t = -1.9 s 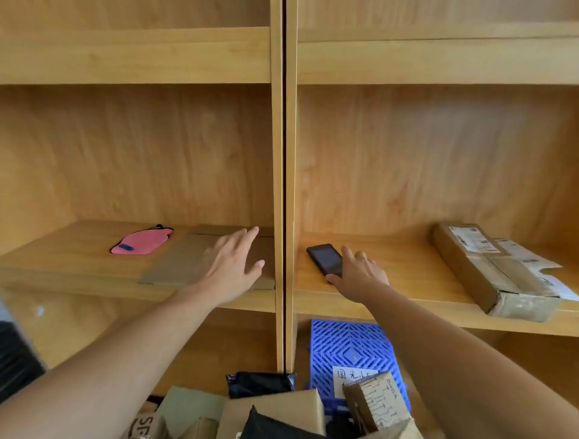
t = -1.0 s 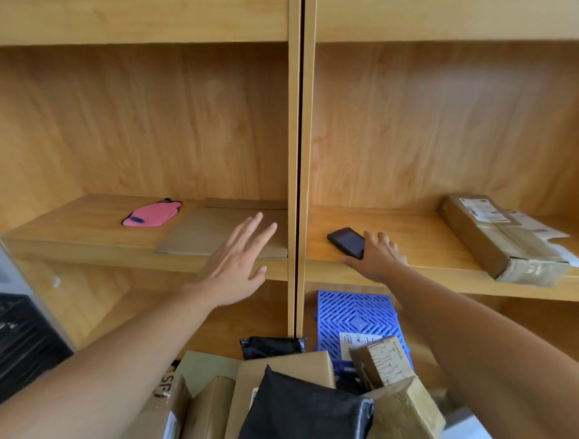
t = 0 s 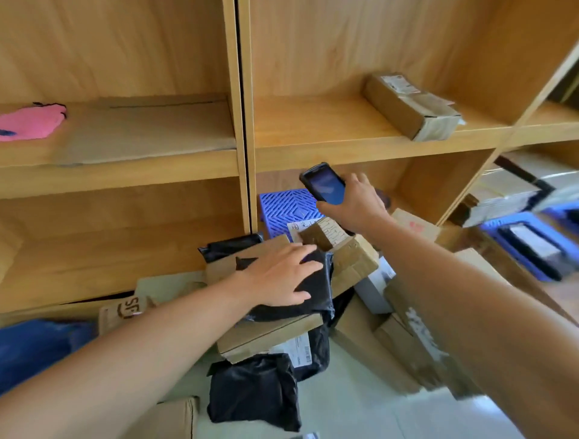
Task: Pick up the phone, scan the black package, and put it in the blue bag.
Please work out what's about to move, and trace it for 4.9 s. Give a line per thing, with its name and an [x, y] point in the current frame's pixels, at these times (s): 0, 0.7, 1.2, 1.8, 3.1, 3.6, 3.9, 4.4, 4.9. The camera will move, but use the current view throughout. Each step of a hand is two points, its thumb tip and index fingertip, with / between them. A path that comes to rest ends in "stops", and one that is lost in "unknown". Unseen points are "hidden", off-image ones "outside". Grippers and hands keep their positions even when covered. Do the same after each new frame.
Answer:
black smartphone: [326, 186] [358, 243] [337, 255] [309, 265] [159, 302] [29, 355] outside outside [21, 354]
black plastic package: [288, 288] [270, 277] [240, 262] [239, 254] [97, 331] outside outside outside outside
left hand: [309, 293]/[321, 259] [309, 291]/[322, 281] [215, 221]/[224, 218] [195, 215]/[203, 211] [29, 305]/[30, 306] outside outside outside outside
right hand: [316, 204]/[342, 180] [350, 260]/[374, 234] [331, 273]/[347, 240] [307, 284]/[317, 247] [154, 329]/[170, 277] [15, 394]/[50, 325] outside outside/[2, 349] [7, 385]/[43, 329]

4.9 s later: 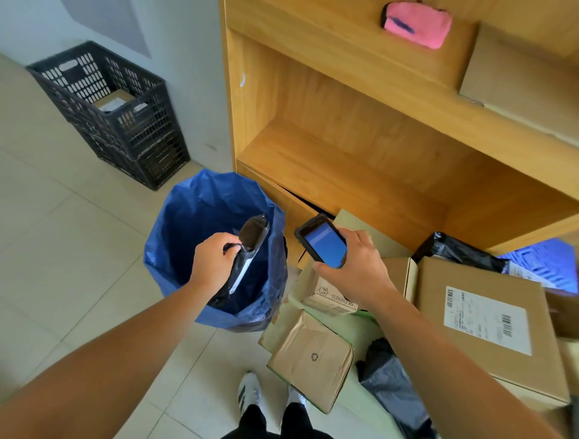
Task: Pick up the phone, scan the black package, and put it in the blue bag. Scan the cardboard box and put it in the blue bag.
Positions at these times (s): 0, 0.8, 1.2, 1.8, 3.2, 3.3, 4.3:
black smartphone: [323, 242] [324, 254] [404, 277] [502, 338] [460, 310] [442, 305] [238, 224]
black plastic package: [242, 259] [233, 288] stops
SF cardboard box: [333, 288] [333, 288] [333, 288] [340, 263] [391, 250] [373, 251] [196, 208]
left hand: [234, 249]/[238, 246] [239, 258]/[243, 256] [318, 259]/[316, 243] [368, 306]/[367, 259] [392, 276]/[394, 236] [375, 276]/[375, 235] [183, 225]/[196, 200]
right hand: [314, 263]/[337, 230] [314, 274]/[336, 243] [394, 298]/[416, 273] [490, 355]/[515, 327] [456, 341]/[477, 295] [437, 338]/[457, 291] [223, 237]/[257, 214]

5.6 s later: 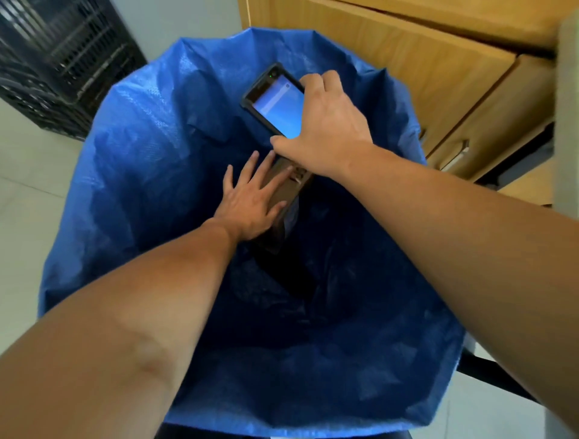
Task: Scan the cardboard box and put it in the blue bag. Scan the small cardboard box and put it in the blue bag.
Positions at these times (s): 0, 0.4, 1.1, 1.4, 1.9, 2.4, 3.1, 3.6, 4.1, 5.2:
black smartphone: [278, 104] [291, 87] hidden hidden hidden hidden hidden hidden hidden hidden
SF cardboard box: [282, 199] [325, 233] stops
small cardboard box with green edge: outside outside outside outside outside outside outside outside outside [291, 106]
left hand: [283, 201]/[288, 166] [255, 175]/[264, 137] unknown
right hand: [273, 139]/[304, 87] [281, 124]/[323, 62] unknown

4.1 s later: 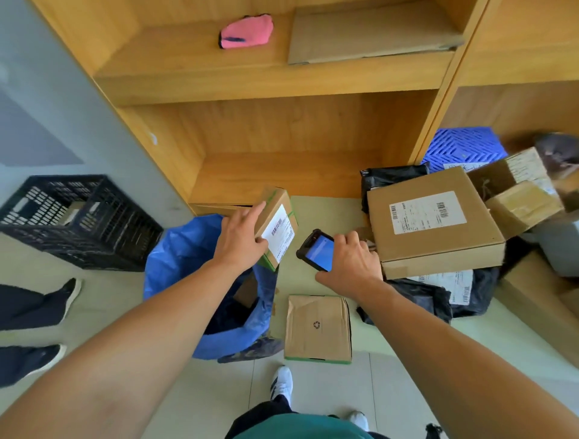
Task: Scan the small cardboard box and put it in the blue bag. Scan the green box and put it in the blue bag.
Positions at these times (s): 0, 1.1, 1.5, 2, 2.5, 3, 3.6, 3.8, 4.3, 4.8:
black smartphone: [318, 252] [240, 265] [212, 256] [225, 248] [222, 240] [221, 237] [195, 218] [196, 211] [299, 223] [378, 284]
small cardboard box with green edge: [274, 229] [208, 254] [198, 274] [230, 265] [228, 301] stops
left hand: [260, 239]/[260, 202] [174, 268]/[174, 236] [158, 280]/[160, 256] [201, 271]/[202, 254] [215, 267]/[214, 247] [205, 261]/[204, 242] [172, 233]/[172, 209] [173, 219]/[175, 192] [264, 232]/[269, 197] [331, 355]/[350, 317]
right hand: [317, 273]/[334, 244] [233, 284]/[256, 260] [207, 273]/[228, 249] [223, 262]/[233, 237] [223, 253]/[230, 227] [221, 250]/[230, 226] [191, 235]/[209, 210] [192, 229]/[212, 204] [295, 246]/[318, 220] [369, 305]/[397, 282]

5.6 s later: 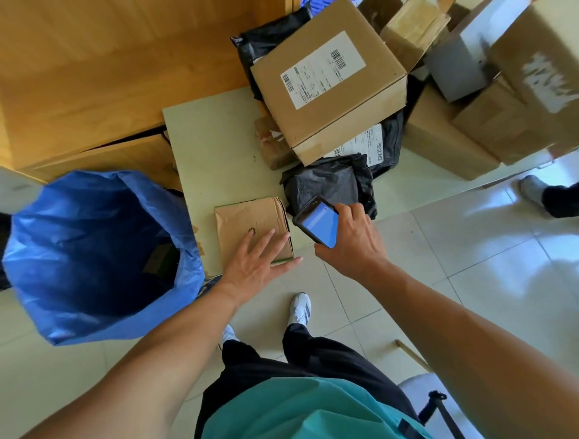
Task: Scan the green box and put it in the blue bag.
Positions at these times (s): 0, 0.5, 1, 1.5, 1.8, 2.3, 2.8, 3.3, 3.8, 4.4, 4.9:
black smartphone: [318, 224] [322, 237] [296, 215] [265, 224] [256, 227] [204, 233] [85, 248] [93, 219] [116, 221] [92, 223] [12, 234]
green-sided cardboard box: [253, 234] [251, 224] [217, 166] [197, 176] [193, 186] [160, 206] [67, 233] [98, 248] [154, 232] [173, 230] [173, 230]
left hand: [253, 268]/[300, 253] [252, 261]/[296, 243] [196, 200]/[227, 172] [159, 194]/[183, 160] [152, 210]/[173, 174] [106, 241]/[120, 203] outside [33, 269]/[28, 238] [109, 236]/[104, 222] [68, 245]/[41, 228] outside
right hand: [316, 248]/[335, 211] [322, 261]/[339, 225] [294, 242]/[313, 202] [269, 254]/[284, 213] [258, 254]/[276, 216] [210, 262]/[223, 219] [85, 275]/[103, 227] [89, 238]/[102, 202] [114, 237]/[122, 207] [87, 242]/[102, 205] outside/[38, 207]

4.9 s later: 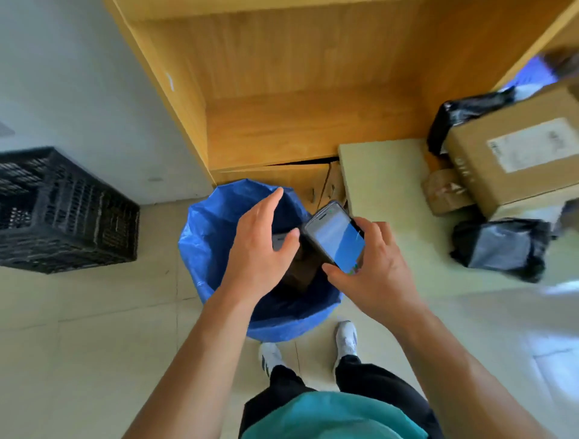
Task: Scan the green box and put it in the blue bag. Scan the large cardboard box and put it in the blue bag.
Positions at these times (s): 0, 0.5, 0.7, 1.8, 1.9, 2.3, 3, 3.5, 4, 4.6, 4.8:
black smartphone: [335, 237] [525, 238] outside outside outside outside outside outside outside outside outside
large cardboard box with white label: [523, 152] [523, 152] [523, 152] [523, 152] [523, 152] [518, 154] [551, 144] [565, 138] [566, 138] [574, 136] outside
left hand: [294, 229]/[278, 189] [458, 286]/[452, 236] [522, 279]/[516, 234] [542, 201]/[522, 172] [540, 186]/[512, 166] [551, 185]/[497, 162] [563, 194]/[552, 140] [567, 190]/[572, 135] [565, 187]/[573, 141] [572, 192]/[547, 148] outside/[568, 142]
right hand: [324, 264]/[354, 220] [512, 266]/[548, 217] outside outside outside outside outside outside outside outside outside

